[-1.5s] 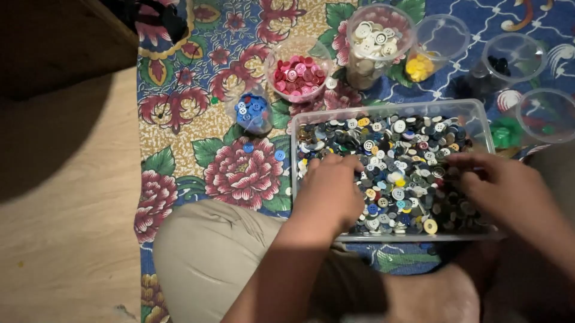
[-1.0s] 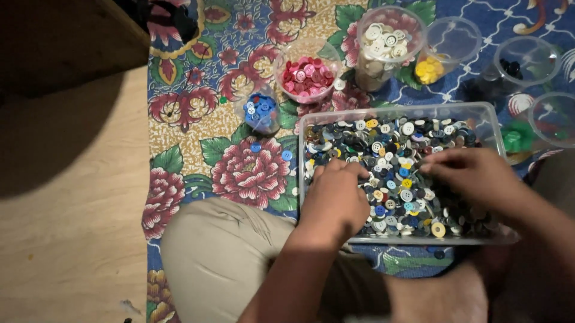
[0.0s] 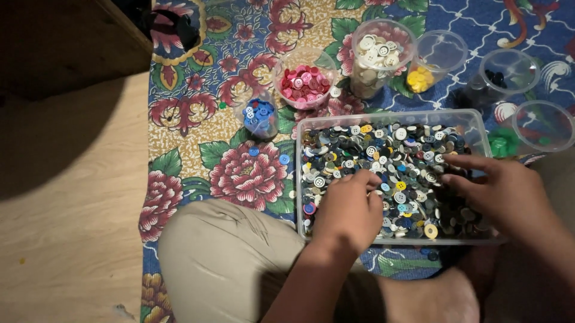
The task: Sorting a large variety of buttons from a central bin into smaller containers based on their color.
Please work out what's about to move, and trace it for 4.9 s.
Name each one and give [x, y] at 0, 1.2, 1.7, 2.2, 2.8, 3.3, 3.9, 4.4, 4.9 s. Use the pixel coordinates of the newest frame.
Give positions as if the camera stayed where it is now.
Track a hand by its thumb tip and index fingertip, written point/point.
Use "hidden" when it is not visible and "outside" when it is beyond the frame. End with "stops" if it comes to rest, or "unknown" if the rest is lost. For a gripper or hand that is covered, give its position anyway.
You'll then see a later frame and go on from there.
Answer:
small yellow button: hidden hidden hidden hidden hidden [393, 174] [383, 201] [376, 198] [422, 188]
small yellow button: hidden hidden hidden hidden hidden [439, 211] [438, 201] [454, 182] hidden
left hand: [371, 197]/[377, 184] [360, 197]/[364, 188] [383, 186]/[386, 172] [397, 149]/[398, 151] [390, 157]/[391, 157] [385, 176]/[383, 177] [380, 204]/[377, 199] [378, 204]/[376, 201] [427, 197]/[426, 184]
right hand: [453, 186]/[452, 164] [408, 185]/[392, 175] [411, 216]/[404, 204] [452, 177]/[446, 174] [419, 196]/[410, 191] [465, 207]/[457, 209] [449, 211]/[442, 196] [456, 187]/[438, 193] [443, 182]/[422, 185]

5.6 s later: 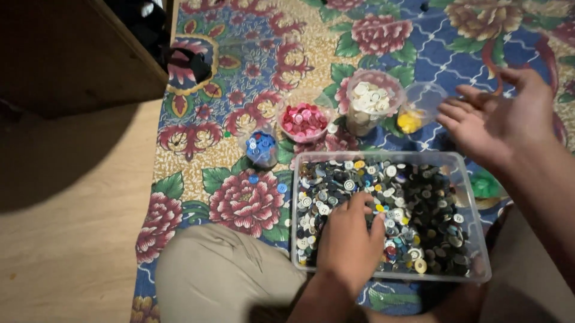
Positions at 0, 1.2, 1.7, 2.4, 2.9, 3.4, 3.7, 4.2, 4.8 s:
small yellow button: hidden hidden hidden hidden [400, 226] [400, 226] [395, 238] [410, 231] [370, 217]
left hand: [377, 219]/[370, 201] [384, 220]/[367, 242] [331, 200]/[325, 211] [383, 217]/[364, 191] [352, 225]/[353, 196] [345, 233]/[354, 219] [363, 247]/[373, 238] [397, 236]/[397, 222] [364, 224]/[364, 217]
right hand: [501, 74]/[460, 86] [408, 240]/[388, 238] [459, 253]/[437, 250] [391, 220]/[387, 210] [438, 224]/[422, 204] [410, 226]/[408, 206] [403, 256]/[397, 236] [414, 239]/[400, 235] [430, 209]/[425, 183]

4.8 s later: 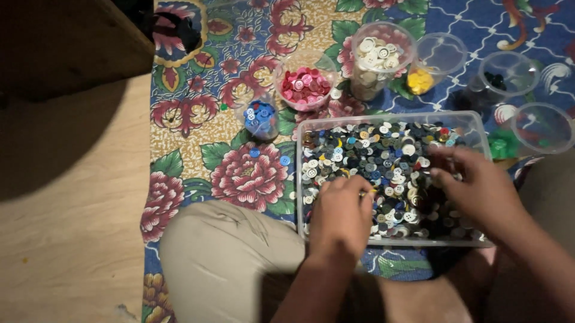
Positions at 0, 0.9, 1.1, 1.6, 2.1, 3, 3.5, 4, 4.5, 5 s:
small yellow button: [373, 191] [375, 217] [349, 211] [349, 212] [343, 205] [345, 200] [373, 186] [378, 193] [380, 192] [399, 181]
small yellow button: hidden hidden hidden hidden hidden hidden hidden [420, 164] [424, 166] [410, 175]
left hand: [367, 199]/[367, 192] [368, 223]/[368, 216] [344, 217]/[345, 211] [346, 218]/[345, 215] [338, 212]/[339, 209] [339, 209]/[339, 203] [368, 194]/[368, 189] [370, 200]/[372, 197] [371, 198]/[375, 195] [386, 189]/[390, 181]
right hand: [438, 179]/[433, 151] [384, 176]/[363, 158] [376, 203]/[361, 198] [340, 188]/[325, 169] [435, 186]/[421, 168] [424, 183]/[418, 167] [405, 193]/[404, 186] [454, 179]/[443, 164] [430, 174]/[427, 166] [416, 184]/[397, 164]

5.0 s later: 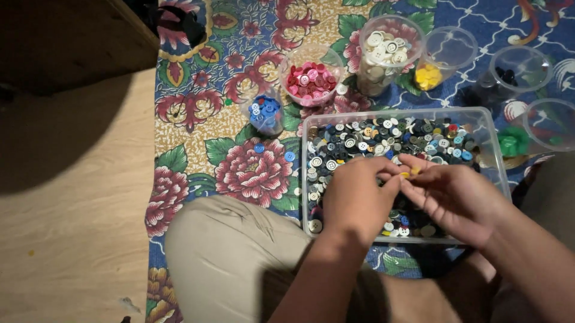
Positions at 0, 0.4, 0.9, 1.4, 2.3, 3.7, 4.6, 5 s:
small yellow button: [405, 174] [459, 119] hidden hidden hidden hidden hidden hidden
small yellow button: [415, 170] [462, 113] hidden hidden hidden hidden hidden hidden
left hand: [392, 182]/[396, 175] [386, 176]/[386, 154] [377, 192]/[375, 169] [387, 204]/[378, 179] [365, 207]/[374, 197] [333, 213]/[341, 200] [364, 201]/[365, 191] [341, 153]/[343, 137]
right hand: [422, 179]/[402, 159] [479, 115]/[457, 103] [508, 38]/[481, 38] [407, 229]/[382, 215] [426, 250]/[390, 220] [458, 187]/[434, 174] [378, 169]/[359, 150] [432, 174]/[398, 159]

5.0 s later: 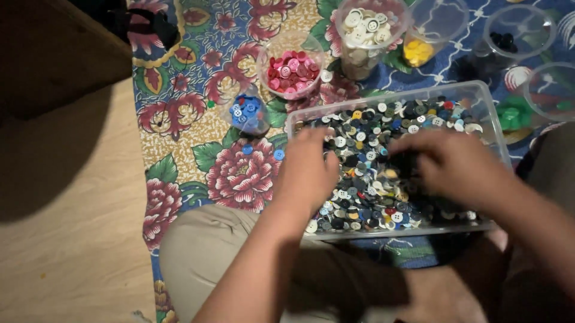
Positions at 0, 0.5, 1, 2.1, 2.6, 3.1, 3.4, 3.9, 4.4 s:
small yellow button: hidden hidden hidden hidden [372, 160] [368, 168] [373, 191] [377, 199] [384, 200]
left hand: [330, 154]/[332, 134] [342, 169]/[347, 130] [369, 212]/[363, 182] [355, 164]/[361, 165] [362, 164]/[366, 160] [360, 173]/[364, 170] [369, 195]/[371, 189] [371, 203]/[374, 197] [365, 203]/[380, 195]
right hand: [433, 166]/[394, 151] [390, 153]/[366, 139] [476, 186]/[417, 175] [461, 169]/[429, 170] [466, 160]/[435, 160] [442, 176]/[414, 162] [425, 192]/[407, 182] [421, 191]/[417, 185] [455, 201]/[427, 207]

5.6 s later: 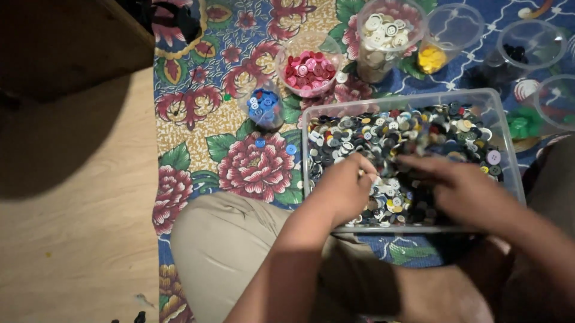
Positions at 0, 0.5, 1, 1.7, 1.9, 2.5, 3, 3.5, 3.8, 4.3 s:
left hand: [368, 181]/[370, 180] [371, 195]/[374, 193] [357, 176]/[348, 145] [355, 188]/[347, 157] [350, 199]/[344, 164] [352, 196]/[351, 168] [352, 193]/[354, 166] [357, 137]/[343, 111] [373, 127]/[367, 119] [384, 192]/[379, 166]
right hand: [449, 197]/[402, 160] [382, 207]/[373, 193] [439, 163]/[418, 154] [478, 120]/[485, 96] [456, 175]/[454, 143] [447, 187]/[429, 166] [403, 211]/[366, 190] [412, 122]/[412, 107] [384, 130]/[379, 119] [401, 199]/[388, 165]

